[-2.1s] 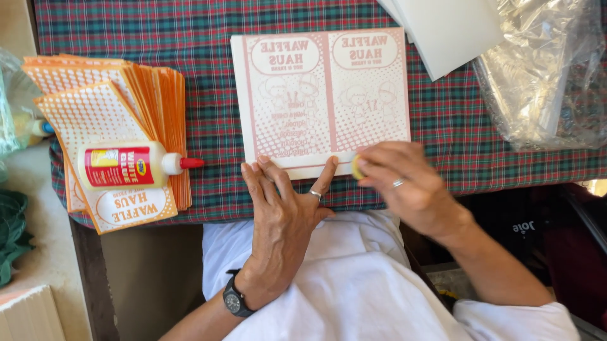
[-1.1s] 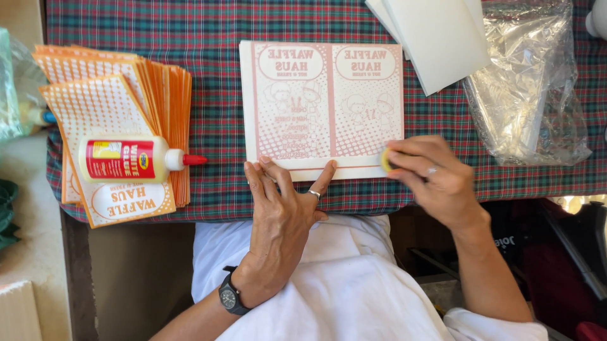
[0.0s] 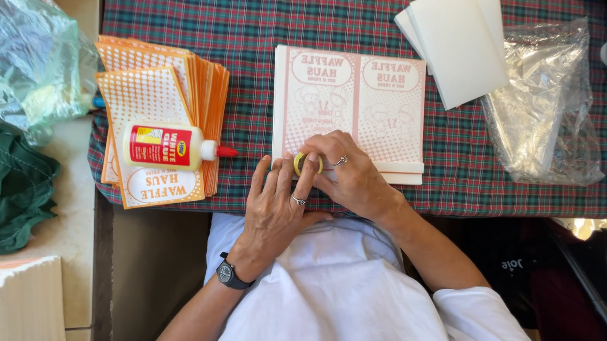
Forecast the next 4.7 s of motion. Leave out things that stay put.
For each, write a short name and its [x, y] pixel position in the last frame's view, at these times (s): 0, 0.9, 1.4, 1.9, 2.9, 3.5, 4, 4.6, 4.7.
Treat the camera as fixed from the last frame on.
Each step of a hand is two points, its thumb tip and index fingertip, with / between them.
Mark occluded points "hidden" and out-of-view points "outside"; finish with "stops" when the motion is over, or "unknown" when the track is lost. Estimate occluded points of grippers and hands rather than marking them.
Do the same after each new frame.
small yellow tape roll: [307, 164] [267, 160] [286, 160] [250, 149] [249, 155] stops
Waffle Haus printed paper sheet: [355, 112] [355, 112] [358, 114] [358, 109] [358, 111] [352, 108] [340, 104] [339, 88] [337, 88]
left hand: [338, 210]/[312, 155] [276, 171]/[267, 155] [294, 172]/[287, 159] [260, 158]/[256, 149] [272, 160]/[283, 165] [294, 173]/[290, 172] [323, 166]/[334, 160] [354, 170]/[352, 164] [347, 173]/[350, 170]
right hand: [298, 174]/[305, 144] [337, 180]/[338, 172] [340, 179]/[340, 170] [336, 176]/[339, 169] [338, 176]/[340, 166] [342, 161]/[338, 163] [386, 134]/[379, 137] [393, 165]/[393, 163] [395, 163]/[393, 163]

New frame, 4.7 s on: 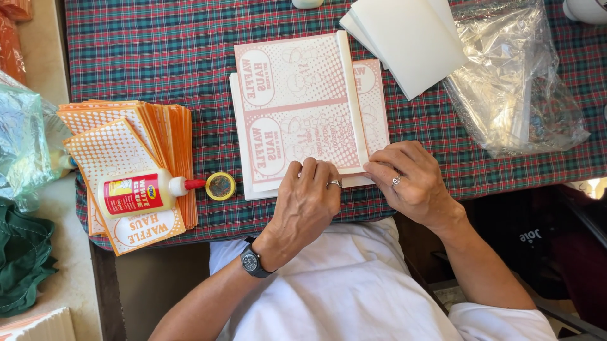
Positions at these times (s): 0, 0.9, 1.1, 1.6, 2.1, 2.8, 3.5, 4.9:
left hand: [325, 184]/[327, 181] [357, 160]/[345, 163] [358, 161]/[344, 163] [356, 161]/[344, 165] [353, 162]/[344, 157] [318, 177]/[304, 166] [284, 170]/[271, 179] [260, 174]/[276, 186]
right hand: [367, 167]/[364, 168] [373, 161]/[373, 159] [372, 159]/[374, 159] [373, 159]/[375, 159] [380, 159]/[379, 151] [355, 198]/[347, 174] [343, 201]/[336, 172] [340, 198]/[332, 173]

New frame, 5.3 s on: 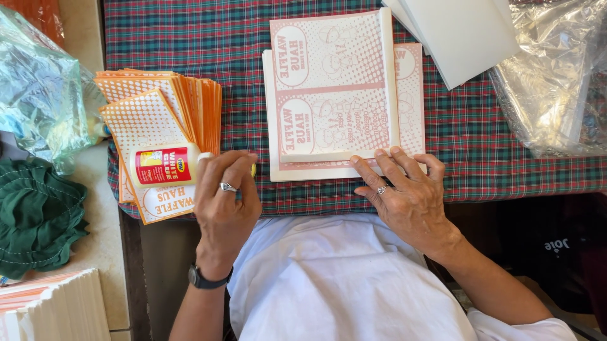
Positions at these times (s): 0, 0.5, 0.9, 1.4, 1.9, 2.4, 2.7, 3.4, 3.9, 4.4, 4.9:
small yellow tape roll: [249, 169] [257, 170] hidden hidden hidden hidden hidden hidden [351, 162] [396, 154] [386, 159]
Waffle Haus printed paper sheet: [333, 88] [332, 89] [329, 89] [328, 87] [326, 89] [323, 87] [323, 89] [319, 88] [322, 89] [326, 83] [326, 85]
left hand: [243, 165]/[259, 157] [265, 173]/[262, 153] [300, 171]/[300, 153] [303, 170]/[303, 154] [294, 167]/[294, 152] [307, 167]/[312, 150] [325, 174]/[336, 160] [318, 162]/[321, 150] [356, 174]/[351, 139] [347, 177]/[333, 153] [346, 174]/[333, 154]
right hand: [357, 187]/[349, 159] [357, 187]/[349, 160] [357, 185]/[352, 160] [356, 184]/[350, 159] [358, 184]/[355, 156] [370, 175]/[370, 146] [360, 178]/[370, 146] [354, 182]/[368, 149] [343, 192]/[346, 157] [388, 159]/[392, 153] [375, 159]/[382, 153]

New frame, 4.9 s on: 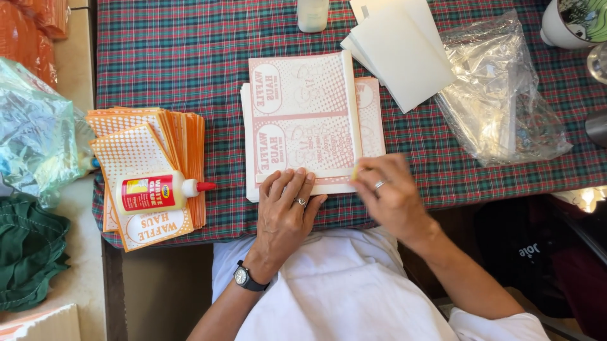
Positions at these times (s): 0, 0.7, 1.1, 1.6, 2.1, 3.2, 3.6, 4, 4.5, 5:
small yellow tape roll: [358, 173] [359, 101] [363, 96] stops
Waffle Haus printed paper sheet: [303, 116] [293, 140] [282, 165] [283, 198] [285, 202] [300, 207] [301, 205] [303, 204] [305, 196] [323, 166]
left hand: [327, 193]/[314, 174] [342, 206]/[343, 199] [318, 204]/[317, 206] [313, 171]/[309, 145] [317, 175]/[319, 159] [292, 173]/[288, 169] [292, 178]/[288, 171] [291, 177]/[289, 173] [292, 170]/[288, 169] [310, 156]/[310, 156]
right hand: [351, 177]/[357, 172] [342, 104]/[355, 92] [351, 131]/[351, 148] [335, 182]/[326, 172] [339, 186]/[326, 182] [357, 217]/[357, 213] [356, 206]/[358, 202] [359, 205]/[360, 203] [353, 199]/[359, 184] [371, 169]/[383, 158]

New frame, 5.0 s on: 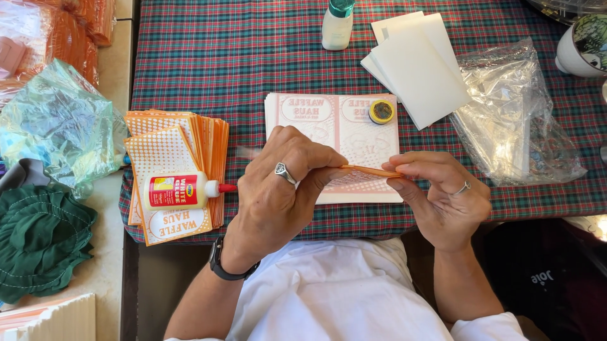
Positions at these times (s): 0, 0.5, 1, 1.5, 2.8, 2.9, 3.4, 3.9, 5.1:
small yellow tape roll: [381, 112] [381, 112] [381, 112] [381, 112] [347, 185] [374, 177] [375, 178] [356, 112] [384, 187]
Waffle Haus printed paper sheet: [346, 173] [349, 169] [333, 141] [329, 143] [328, 141] [329, 139] [328, 139] [326, 142] [330, 146]
left hand: [337, 162]/[337, 163] [340, 153]/[343, 154] [297, 185]/[312, 188] [298, 194]/[306, 189] [308, 185]/[309, 185] [308, 183]/[307, 185] [304, 183]/[321, 181] [302, 187]/[335, 181] [308, 191]/[316, 166]
right hand: [390, 180]/[402, 170] [393, 176]/[404, 172] [355, 192]/[355, 200] [352, 193]/[349, 195] [341, 192]/[342, 187] [369, 188]/[374, 180] [369, 188]/[373, 179] [342, 118]/[354, 113] [378, 197]/[385, 192]

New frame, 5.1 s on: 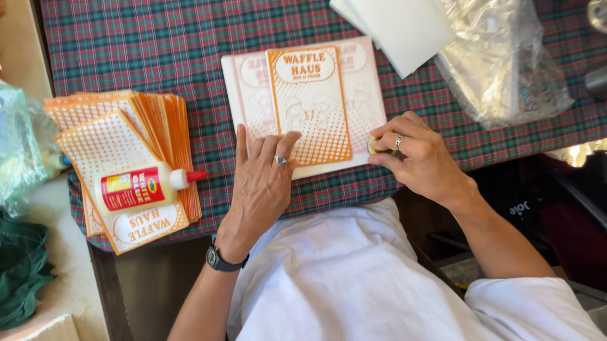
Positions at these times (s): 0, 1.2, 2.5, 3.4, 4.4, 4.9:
small yellow tape roll: [375, 145] [412, 105] stops
Waffle Haus printed paper sheet: [309, 106] [315, 142] [302, 171] [215, 187] [137, 188] [286, 168]
left hand: [291, 161]/[297, 131] [273, 161]/[280, 157] [236, 148]/[249, 145] [116, 174]/[138, 200] [13, 205]/[47, 251] [204, 155]/[223, 166]
right hand: [368, 156]/[375, 150] [370, 122]/[391, 54] [352, 136]/[362, 122] [366, 126]/[346, 126] [365, 116]/[349, 124] [348, 134]/[352, 114]

